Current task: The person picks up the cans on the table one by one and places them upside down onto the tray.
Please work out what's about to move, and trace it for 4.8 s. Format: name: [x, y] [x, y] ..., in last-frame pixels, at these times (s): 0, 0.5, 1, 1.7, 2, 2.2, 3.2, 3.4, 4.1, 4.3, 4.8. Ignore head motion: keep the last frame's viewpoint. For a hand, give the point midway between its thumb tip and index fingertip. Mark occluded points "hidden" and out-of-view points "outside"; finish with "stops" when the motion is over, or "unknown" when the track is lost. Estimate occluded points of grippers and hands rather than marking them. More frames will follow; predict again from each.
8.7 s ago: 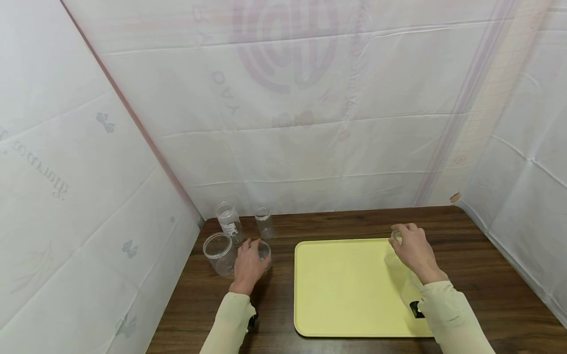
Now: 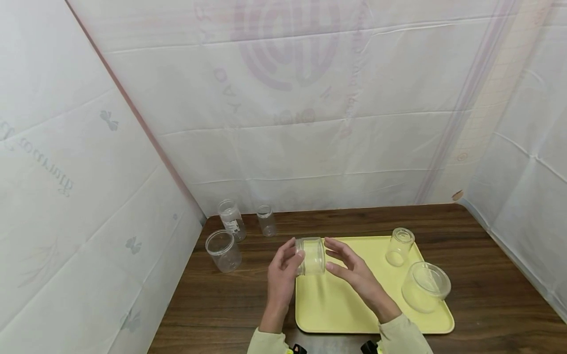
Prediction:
short wide clear plastic can: [310, 256] [311, 257] [314, 257] [316, 257] [317, 258] [317, 258] [320, 258] [323, 257] [339, 253] [342, 254] [347, 255]
left hand: [292, 245] [295, 245] [297, 246] [299, 247] [299, 248] [300, 248] [299, 248] [296, 247] [280, 244] [276, 243] [265, 243]
right hand: [320, 252] [318, 252] [318, 250] [319, 250] [320, 251] [320, 251] [323, 250] [326, 250] [342, 246] [345, 246] [348, 247]

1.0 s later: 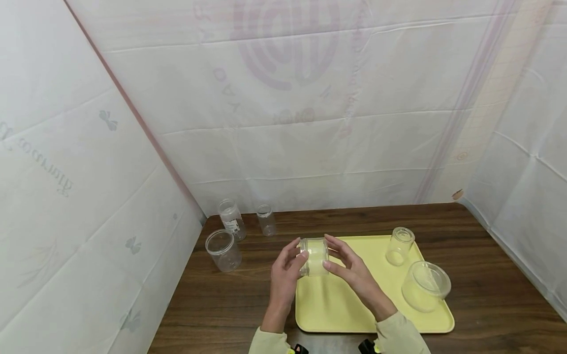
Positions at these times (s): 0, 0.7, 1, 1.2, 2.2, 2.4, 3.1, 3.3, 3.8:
short wide clear plastic can: [314, 257] [315, 257] [317, 257] [316, 258] [320, 258] [323, 257] [339, 253] [342, 254] [347, 254]
left hand: [297, 246] [299, 247] [299, 247] [299, 248] [299, 247] [296, 247] [280, 244] [275, 243] [264, 242]
right hand: [318, 250] [319, 250] [320, 251] [320, 251] [323, 250] [326, 250] [342, 245] [345, 246] [348, 246]

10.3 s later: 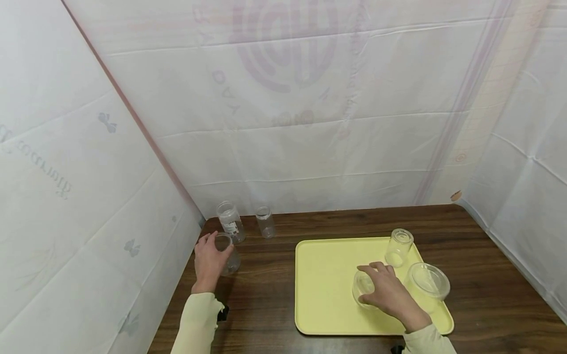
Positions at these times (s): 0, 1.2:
right hand: [351, 287] [347, 263]

